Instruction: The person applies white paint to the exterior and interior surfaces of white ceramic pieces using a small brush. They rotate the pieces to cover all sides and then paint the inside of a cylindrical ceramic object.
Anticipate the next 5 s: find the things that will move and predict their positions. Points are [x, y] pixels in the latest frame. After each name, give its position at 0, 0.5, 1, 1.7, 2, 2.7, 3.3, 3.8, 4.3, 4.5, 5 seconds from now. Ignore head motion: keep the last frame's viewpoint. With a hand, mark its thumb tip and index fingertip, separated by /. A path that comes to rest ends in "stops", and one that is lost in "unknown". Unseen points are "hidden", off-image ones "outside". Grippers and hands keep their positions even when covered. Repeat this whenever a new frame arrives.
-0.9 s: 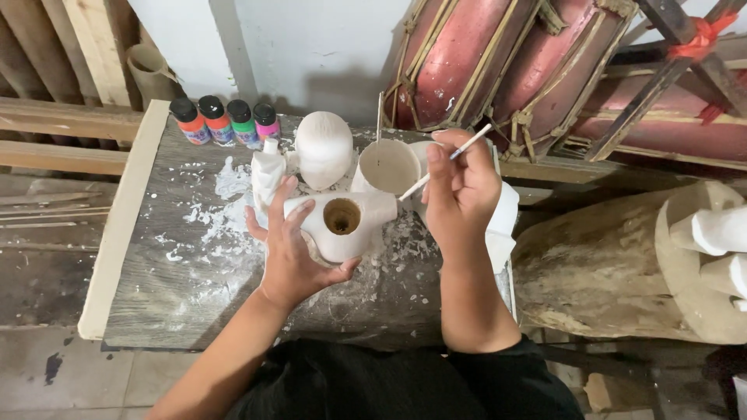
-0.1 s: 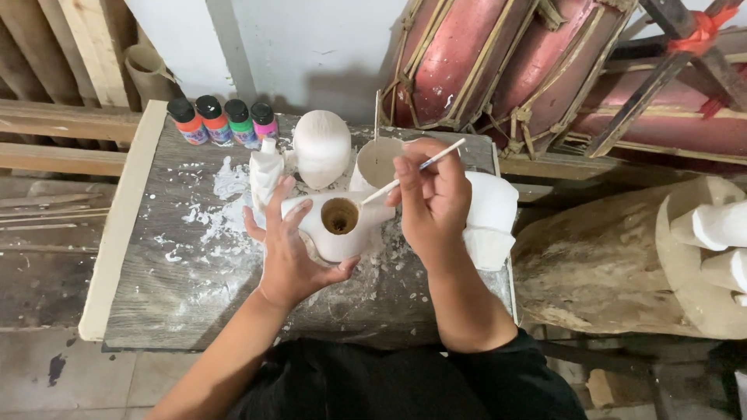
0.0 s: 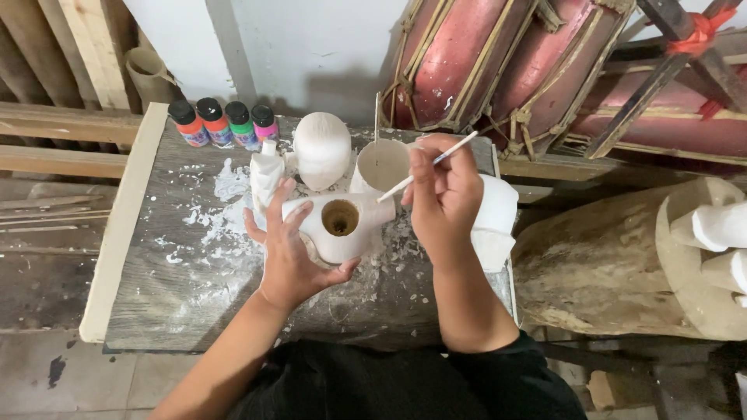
thin white paintbrush: [427, 166] [426, 165] [437, 165] [432, 175] [440, 164] [460, 137] [397, 149] [393, 162] [450, 135] [442, 140] [420, 175]
right hand: [419, 154]/[421, 145] [418, 154]/[419, 147] [426, 153]/[426, 143] [422, 166]/[424, 151] [433, 154]/[431, 143] [454, 126]/[459, 116] [384, 150]/[391, 142] [380, 170]/[383, 164] [464, 113]/[463, 115] [460, 117]/[459, 117] [415, 162]/[418, 162]

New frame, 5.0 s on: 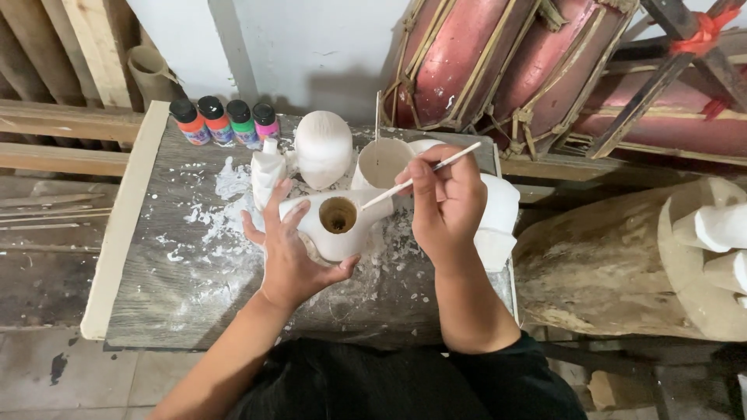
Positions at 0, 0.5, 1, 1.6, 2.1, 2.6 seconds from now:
thin white paintbrush: [421, 175] [435, 170] [438, 170] [420, 175] [424, 142] [413, 152]
right hand: [416, 162]/[419, 161] [433, 156]/[433, 158] [435, 156]/[435, 158] [416, 161]/[418, 163] [439, 131]/[438, 119] [393, 158]/[401, 158]

